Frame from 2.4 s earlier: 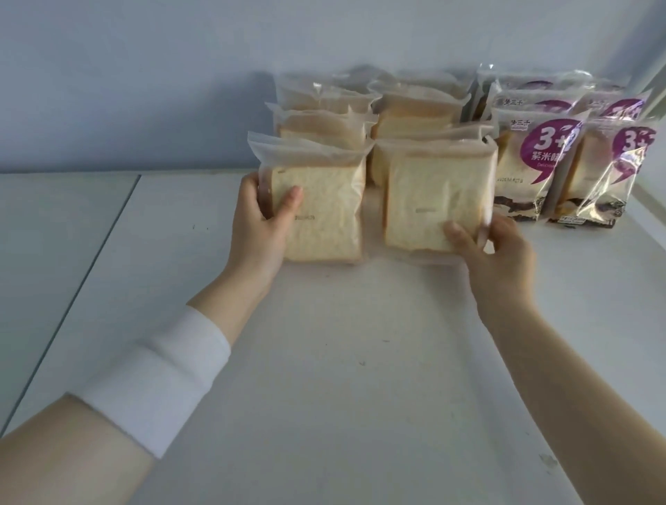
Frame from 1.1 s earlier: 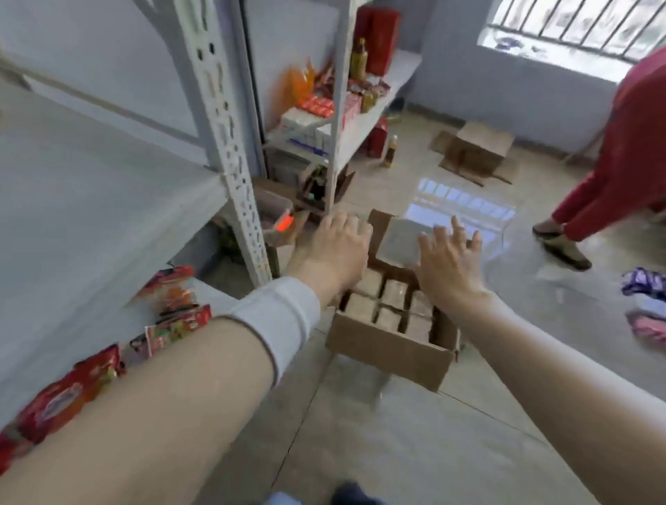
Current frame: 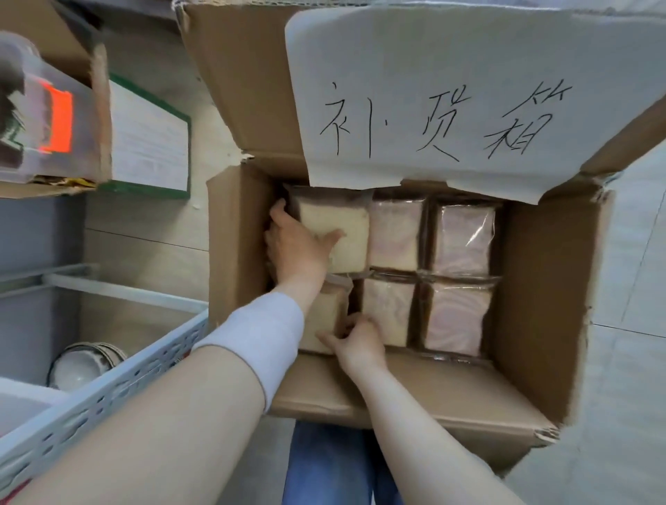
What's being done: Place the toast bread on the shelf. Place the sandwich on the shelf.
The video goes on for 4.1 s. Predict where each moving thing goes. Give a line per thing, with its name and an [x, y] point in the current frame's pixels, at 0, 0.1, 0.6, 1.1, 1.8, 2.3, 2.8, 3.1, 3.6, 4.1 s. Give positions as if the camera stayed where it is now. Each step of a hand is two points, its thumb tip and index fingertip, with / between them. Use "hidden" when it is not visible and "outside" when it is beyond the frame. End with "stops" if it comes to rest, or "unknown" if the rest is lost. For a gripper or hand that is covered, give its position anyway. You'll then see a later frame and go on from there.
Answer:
bagged white toast with green label: [333, 233] [338, 235] [260, 335] hidden hidden hidden hidden hidden hidden hidden
bagged white toast: [324, 315] [321, 319] [481, 436] hidden hidden hidden hidden hidden hidden hidden
left hand: [339, 229]/[285, 203] [343, 229]/[298, 209] [230, 339]/[172, 296] unknown
right hand: [318, 330]/[339, 320] [319, 335]/[341, 325] [490, 460]/[497, 435] unknown

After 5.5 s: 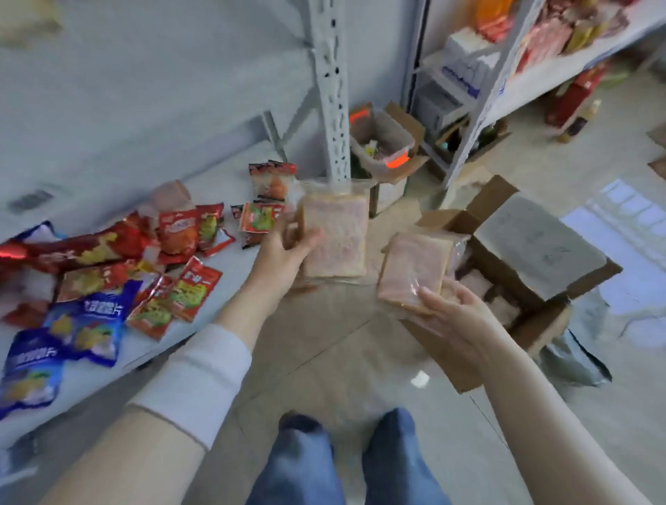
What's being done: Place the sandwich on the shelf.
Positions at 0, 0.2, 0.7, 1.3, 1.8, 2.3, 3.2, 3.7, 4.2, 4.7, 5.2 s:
wrapped purple marbled sandwich: [335, 235] [60, 201] outside outside outside outside stops
wrapped purple marbled sandwich: [415, 271] [258, 212] outside outside outside outside stops
wrapped purple marbled sandwich: hidden hidden hidden hidden hidden hidden hidden [459, 299] [461, 300] [453, 213] outside
wrapped purple marbled sandwich: [482, 328] [482, 328] [482, 328] [482, 328] [482, 328] [482, 328] [482, 328] [486, 320] [488, 324] [509, 266] [9, 147]
left hand: [320, 229]/[316, 216] [36, 195]/[21, 182] outside outside outside outside [481, 298]/[488, 285] [459, 300]/[451, 281] [468, 302]/[450, 285] [452, 200]/[422, 195] outside
right hand: [419, 289]/[422, 278] [261, 241]/[272, 219] outside outside outside outside [555, 372]/[558, 364] [486, 322]/[493, 340] [486, 320]/[491, 339] [512, 273]/[501, 277] [62, 189]/[81, 177]

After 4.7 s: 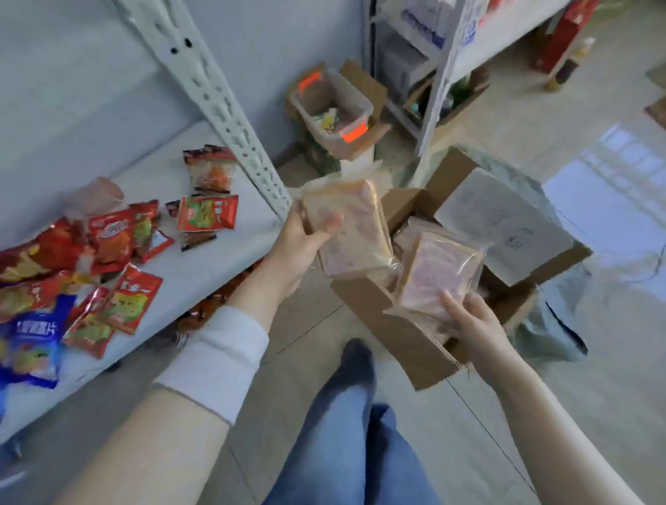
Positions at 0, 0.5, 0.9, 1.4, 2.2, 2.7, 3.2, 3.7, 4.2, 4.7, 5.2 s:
wrapped purple marbled sandwich: [349, 228] outside outside outside outside stops
wrapped purple marbled sandwich: [438, 276] outside outside outside outside stops
wrapped purple marbled sandwich: [418, 237] [418, 237] [418, 237] [418, 237] [418, 237] [418, 237] [418, 237] [419, 245] [420, 241] [284, 237] outside
wrapped purple marbled sandwich: hidden hidden hidden hidden hidden hidden hidden [395, 271] [445, 301] [383, 274] outside
left hand: [348, 211]/[329, 197] outside outside outside outside [343, 272]/[354, 252] [421, 253]/[415, 238] [418, 243]/[415, 214] [426, 237]/[414, 229] [269, 226]/[269, 219] outside
right hand: [439, 287]/[436, 285] outside outside outside outside [408, 346]/[427, 322] [424, 295]/[439, 299] [381, 271]/[395, 284] [439, 307]/[438, 318] [392, 292]/[397, 285] outside

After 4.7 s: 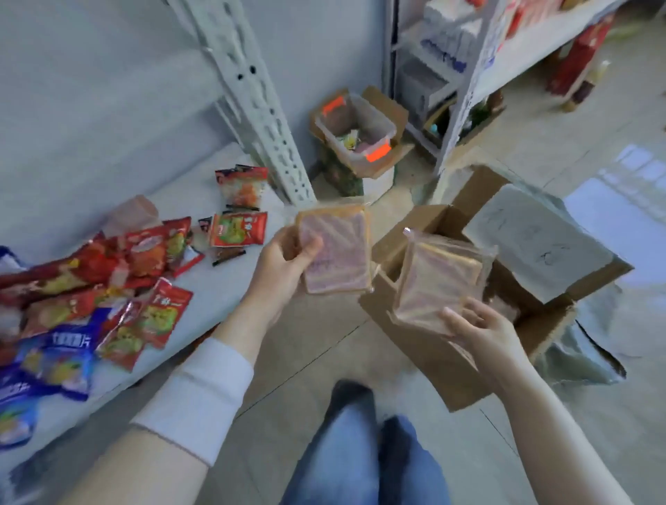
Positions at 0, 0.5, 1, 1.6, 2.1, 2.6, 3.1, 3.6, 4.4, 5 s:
wrapped purple marbled sandwich: [335, 249] outside outside outside hidden hidden hidden hidden hidden outside
wrapped purple marbled sandwich: [438, 285] outside outside outside outside stops
wrapped purple marbled sandwich: [467, 288] [467, 288] [467, 288] [467, 288] [467, 288] [467, 288] [467, 288] [469, 286] [354, 261] outside
wrapped purple marbled sandwich: [496, 317] [496, 317] [496, 317] [496, 317] [496, 317] [496, 317] [496, 317] [493, 313] [440, 302] outside
left hand: [325, 238]/[321, 231] outside outside outside outside [421, 304]/[428, 285] [469, 292]/[462, 278] [469, 285]/[458, 272] [342, 247]/[339, 234] outside
right hand: [441, 304]/[447, 297] outside outside outside outside/[19, 141] [500, 387]/[510, 376] [495, 318]/[518, 329] [489, 314]/[513, 330] [442, 316]/[457, 312] outside

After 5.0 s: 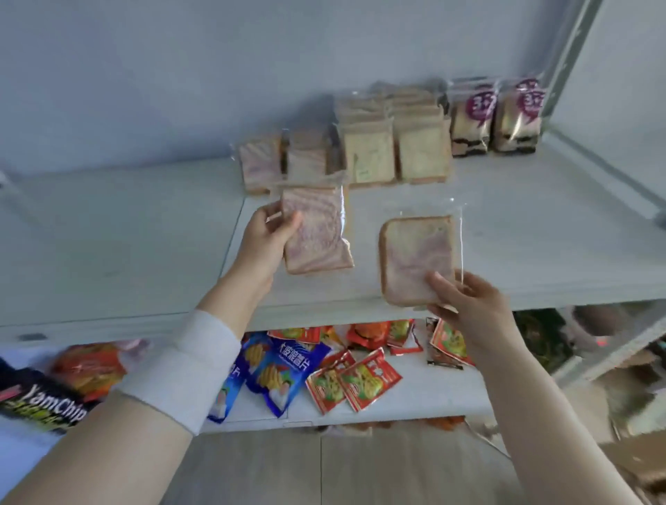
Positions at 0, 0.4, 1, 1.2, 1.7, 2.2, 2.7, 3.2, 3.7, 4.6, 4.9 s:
wrapped purple marbled sandwich: [315, 228] [248, 179] [242, 163] stops
wrapped purple marbled sandwich: [418, 260] [293, 170] [285, 169] stops
wrapped purple marbled sandwich: outside outside outside outside outside outside outside outside outside [253, 193] [257, 186]
wrapped purple marbled sandwich: outside outside outside outside outside outside outside outside outside [317, 195] [321, 190]
left hand: [297, 213]/[289, 205] [241, 176]/[239, 173] [250, 174]/[222, 160] [346, 193]/[345, 163] outside outside outside outside outside [244, 186]/[235, 183] [250, 182]/[223, 176]
right hand: [429, 276]/[431, 274] [313, 183]/[327, 189] [324, 192]/[355, 182] [395, 230]/[422, 206] outside outside outside outside outside [315, 208]/[338, 196] [321, 199]/[347, 183]

